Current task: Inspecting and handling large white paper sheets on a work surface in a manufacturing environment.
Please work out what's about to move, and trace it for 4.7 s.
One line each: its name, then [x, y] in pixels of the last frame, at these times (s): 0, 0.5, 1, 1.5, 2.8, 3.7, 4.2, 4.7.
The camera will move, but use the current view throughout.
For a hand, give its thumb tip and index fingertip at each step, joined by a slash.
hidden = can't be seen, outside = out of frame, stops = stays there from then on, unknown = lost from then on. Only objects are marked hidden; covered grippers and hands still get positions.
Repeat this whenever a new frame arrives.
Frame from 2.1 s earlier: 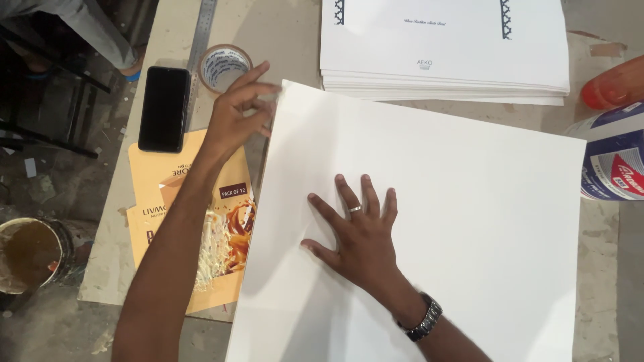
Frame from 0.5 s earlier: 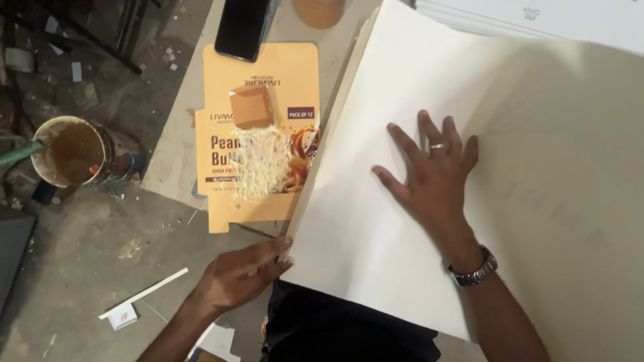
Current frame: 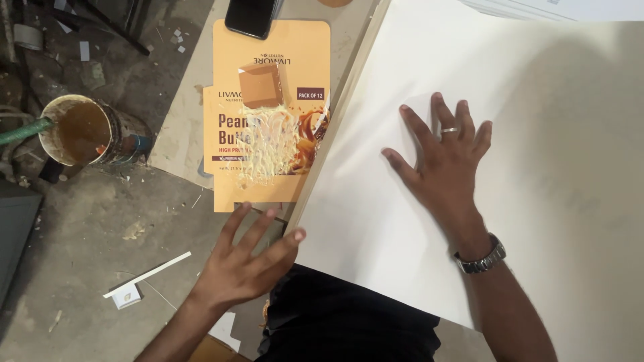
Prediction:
left hand: [287, 254]/[291, 245] [262, 254]/[285, 247] [258, 268]/[276, 260] [268, 270]/[285, 267] [273, 163]/[281, 149] outside [368, 3]/outside [364, 12]/[377, 4]

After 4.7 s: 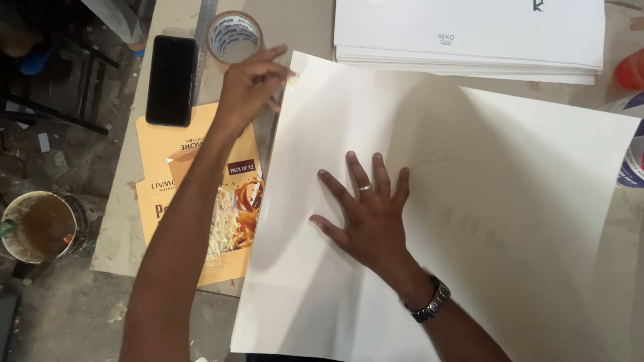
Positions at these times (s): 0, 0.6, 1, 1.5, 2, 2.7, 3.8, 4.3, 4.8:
large white paper sheet: [433, 229] [433, 229] [433, 229] [433, 229] [433, 229] [433, 229] [433, 196] [481, 96] outside
left hand: [279, 82]/[290, 73] [256, 210]/[265, 205] [239, 322]/[235, 305] [230, 346]/[226, 346] outside outside/[310, 300] outside/[302, 359] outside/[318, 352] [334, 291]/[318, 242]
right hand: [313, 220]/[323, 173] [319, 215]/[329, 171] [321, 212]/[330, 170] [320, 216]/[328, 176] [322, 218]/[335, 183] outside/[341, 304] outside/[341, 302] [408, 233]/[416, 238] [380, 17]/[390, 0]

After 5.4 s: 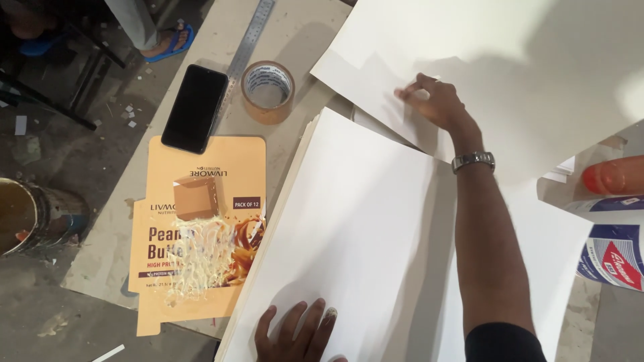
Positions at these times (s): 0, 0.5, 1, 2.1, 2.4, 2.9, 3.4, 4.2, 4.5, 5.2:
small brown square scraper: [196, 198] [196, 198] [196, 198] [196, 198] [196, 198] [203, 192] [200, 176] [208, 171] stops
left hand: [341, 353]/[328, 313] [339, 348]/[326, 310] [339, 357]/[324, 307] [211, 320]/[198, 255] [196, 185]/[189, 132] [205, 181]/[198, 127] [197, 172]/[185, 128] [214, 245]/[212, 213] [186, 258]/[190, 234] [286, 199]/[289, 161]
right hand: [400, 89]/[408, 90] [394, 112]/[411, 81] [372, 145]/[374, 137] [350, 149]/[367, 115] [348, 156]/[358, 126] [352, 157]/[359, 132] [354, 157]/[361, 132] [358, 158]/[365, 134] [364, 157]/[375, 141] [367, 190]/[383, 158]

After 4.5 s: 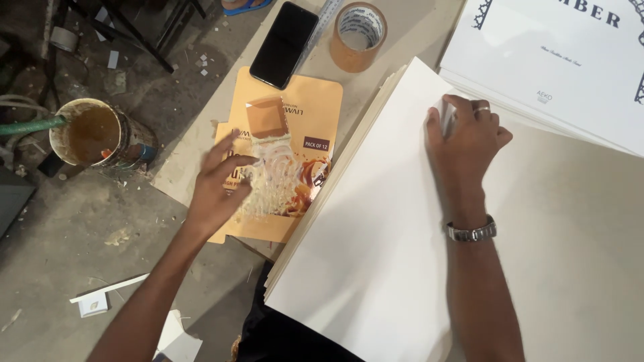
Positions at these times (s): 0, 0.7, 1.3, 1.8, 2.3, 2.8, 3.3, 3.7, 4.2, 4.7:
left hand: [249, 185]/[255, 164] [357, 139]/[365, 102] [414, 78]/[423, 61] [400, 78]/[413, 68] [398, 78]/[407, 77] [405, 68]/[419, 66] [369, 124]/[386, 120] [323, 205]/[341, 201] [279, 297]/[293, 297] [274, 289]/[292, 283]
right hand: [432, 117]/[447, 102] [429, 151]/[451, 121] [432, 154]/[456, 125] [431, 154]/[455, 126] [432, 155]/[456, 127] [430, 156]/[455, 128] [432, 155]/[456, 127] [433, 156]/[457, 128] stops

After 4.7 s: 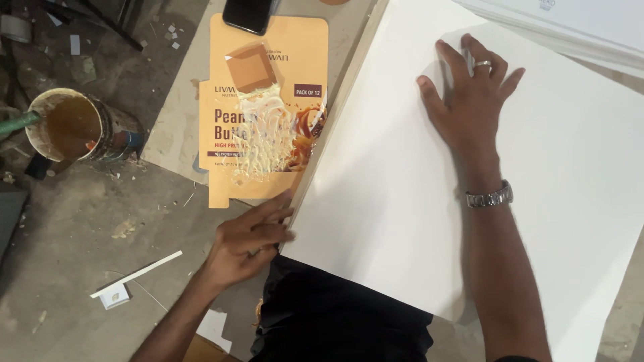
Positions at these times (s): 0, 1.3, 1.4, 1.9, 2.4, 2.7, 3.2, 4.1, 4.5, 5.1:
left hand: [273, 243]/[289, 234] outside outside [357, 31]/[374, 28] [315, 165]/[321, 160] [282, 253]/[283, 249] [357, 310]/[380, 261] [278, 271]/[280, 241] [330, 297]/[338, 255] [352, 289]/[380, 247]
right hand: [420, 84]/[441, 48] [417, 82]/[440, 46] [417, 83]/[440, 46] [416, 81]/[439, 46] [418, 82]/[441, 46] [418, 83]/[441, 45] [429, 79]/[442, 70] [426, 102]/[441, 75] [412, 115]/[437, 79] [405, 277]/[413, 215]

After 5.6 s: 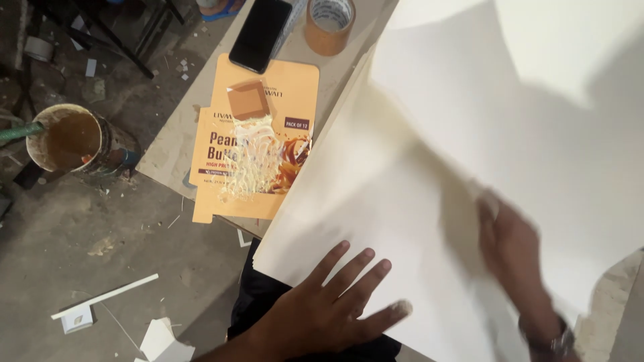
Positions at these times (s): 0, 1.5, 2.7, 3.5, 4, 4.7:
large white paper sheet: [523, 116] [580, 22] hidden hidden hidden hidden
left hand: [373, 309]/[403, 293] [363, 262]/[374, 232] [357, 267]/[368, 234] [272, 150]/[272, 123] [255, 152]/[249, 130] [225, 142]/[248, 128]
right hand: [478, 207]/[475, 188] [462, 74]/[485, 63] [383, 153]/[391, 129] [385, 152]/[396, 124] stops

